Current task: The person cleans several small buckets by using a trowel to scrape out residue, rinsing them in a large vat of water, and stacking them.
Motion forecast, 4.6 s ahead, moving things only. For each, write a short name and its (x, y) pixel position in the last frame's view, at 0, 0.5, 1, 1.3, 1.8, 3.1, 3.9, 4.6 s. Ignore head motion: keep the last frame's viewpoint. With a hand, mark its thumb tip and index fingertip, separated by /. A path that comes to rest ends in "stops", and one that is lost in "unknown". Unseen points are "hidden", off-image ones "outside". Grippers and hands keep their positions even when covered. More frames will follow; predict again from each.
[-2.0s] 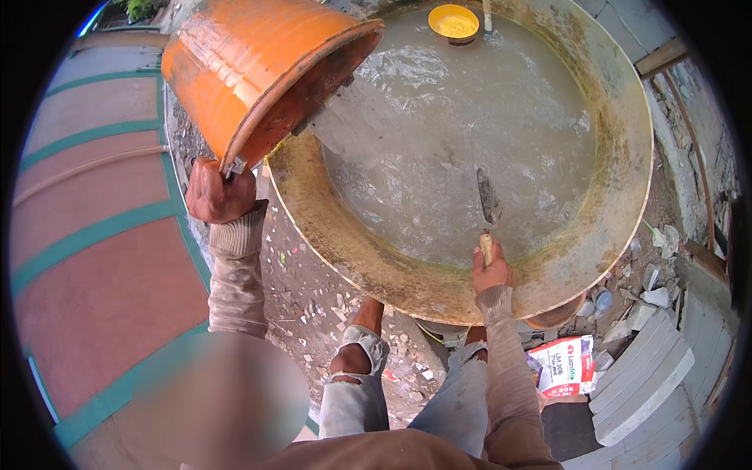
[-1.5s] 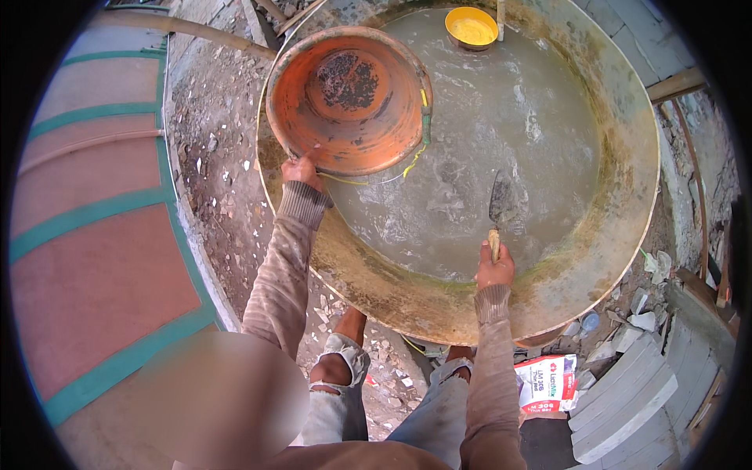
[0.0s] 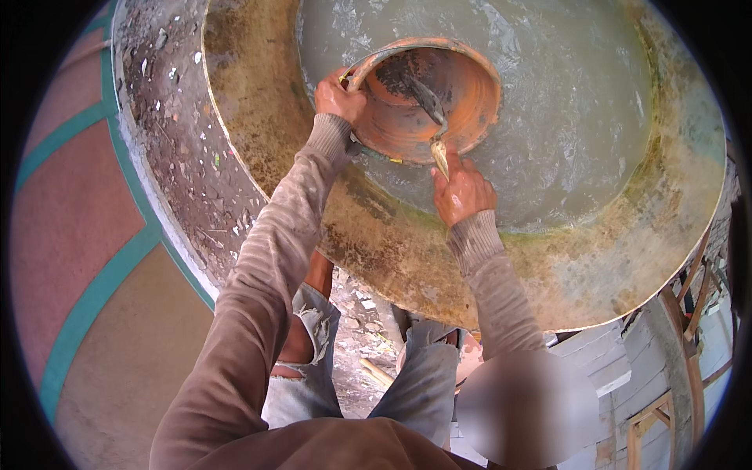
orange bucket with dark-stained bottom: (423, 100) (406, 152) (371, 165) (345, 174) (348, 195) (362, 201) (365, 211) (380, 222)
wooden-handled metal trowel: (432, 120) (393, 137) (350, 190) (316, 209) (323, 231) (357, 202) (359, 223) (381, 225)
left hand: (365, 90)/(361, 74) (351, 117)/(356, 106) (301, 174)/(299, 159) (266, 215)/(257, 200) (269, 241)/(256, 224) (270, 217)/(271, 201) (279, 208)/(281, 190) (294, 203)/(296, 178)
right hand: (445, 173)/(459, 147) (409, 175)/(411, 163) (350, 238)/(361, 217) (322, 280)/(330, 243) (342, 302)/(346, 261) (379, 278)/(374, 237) (397, 285)/(396, 247) (414, 294)/(405, 257)

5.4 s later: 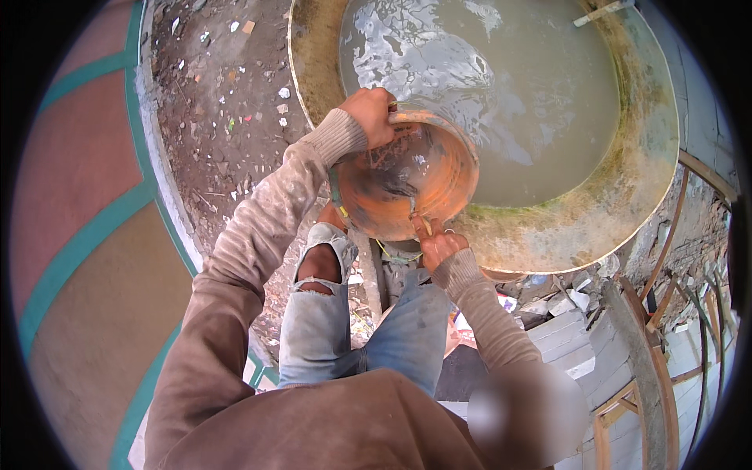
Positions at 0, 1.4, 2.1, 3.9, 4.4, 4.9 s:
orange bucket with dark-stained bottom: (405, 174) (395, 139) (452, 146) (504, 323) (482, 320) (494, 273)
wooden-handled metal trowel: (405, 196) (434, 199) (542, 236) (508, 316) (510, 295) (503, 400)
stack of orange buckets: hidden (515, 270) (515, 270) (515, 270) (519, 265) (556, 367)
left hand: (384, 124)/(390, 115) (349, 105)/(344, 93) (417, 178)/(420, 175) (456, 314)/(461, 313) (413, 305)/(421, 300) (475, 257)/(480, 252)
right hand: (435, 239)/(425, 208) (459, 248)/(445, 239) (513, 285)/(513, 273) (489, 297)/(483, 302) (502, 286)/(504, 287) (516, 392)/(514, 388)

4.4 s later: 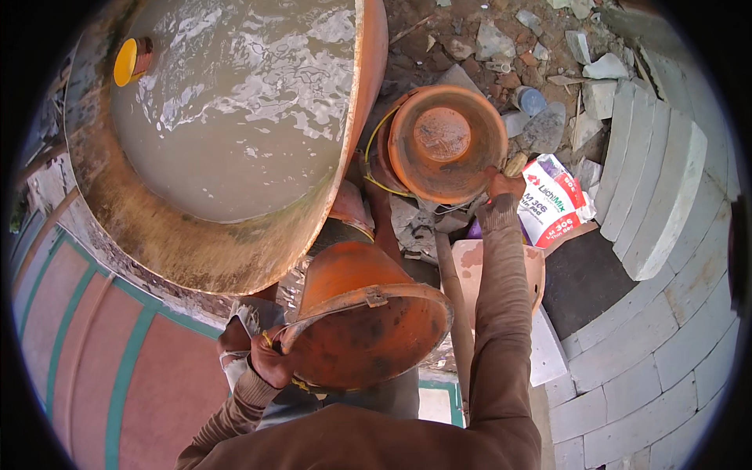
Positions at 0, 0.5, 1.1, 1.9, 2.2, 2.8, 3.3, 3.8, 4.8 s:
orange bucket with dark-stained bottom: (364, 315) (449, 176) (441, 105) hidden hidden hidden hidden hidden hidden
wooden-handled metal trowel: (515, 166) (616, 320) (537, 201) (488, 176) (515, 189) hidden (197, 115) (205, 142) (233, 134)
stack of orange buckets: (441, 143) (645, 226) (458, 166) (400, 194) (400, 194) (400, 194) hidden hidden hidden
cement-coated orange bucket with yellow and green handle: (349, 211) hidden hidden (342, 277) (310, 331) (170, 361) (196, 127) (226, 104) (229, 105)
left hand: (296, 351)/(299, 341) (394, 197)/(394, 184) (352, 217)/(347, 214) (331, 274)/(327, 273) (307, 331)/(300, 330) (204, 385)/(194, 387) (203, 161)/(200, 167) (236, 147)/(237, 151) (218, 150)/(215, 154)
right hand: (490, 170)/(501, 165) (626, 296)/(627, 284) (495, 213)/(502, 215) (466, 233)/(476, 235) (473, 215)/(473, 218) (297, 348)/(341, 320) (233, 150)/(239, 130) (216, 147)/(227, 134) (240, 150)/(249, 138)

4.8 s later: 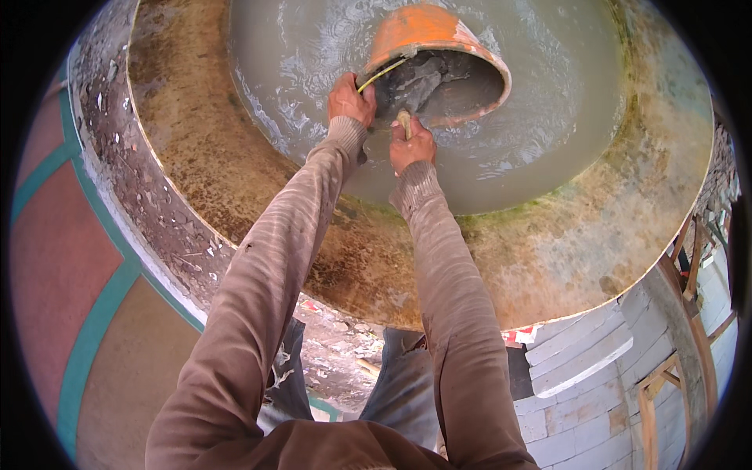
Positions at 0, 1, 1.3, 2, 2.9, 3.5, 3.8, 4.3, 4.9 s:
wooden-handled metal trowel: (414, 98) (397, 145) (430, 136) (410, 163) (355, 163) (398, 152) (348, 160) (382, 148) (394, 190)
cement-coated orange bucket with yellow and green handle: (435, 67) (384, 96) (405, 99) (381, 125) (345, 151) (351, 149) (354, 153) (359, 146) (399, 167)
left hand: (371, 84)/(356, 79) (335, 138)/(311, 121) (347, 139)/(330, 122) (367, 143)/(343, 147) (352, 102)/(338, 104) (359, 102)/(339, 107) (331, 116)/(317, 107) (320, 150)/(311, 158) (350, 163)/(338, 159)
right hand: (409, 122)/(417, 116) (388, 156)/(400, 148) (408, 148)/(423, 138) (396, 170)/(411, 156) (381, 185)/(382, 161) (411, 182)/(415, 161) (356, 166)/(363, 158) (377, 168)/(392, 157) (382, 214)/(391, 205)

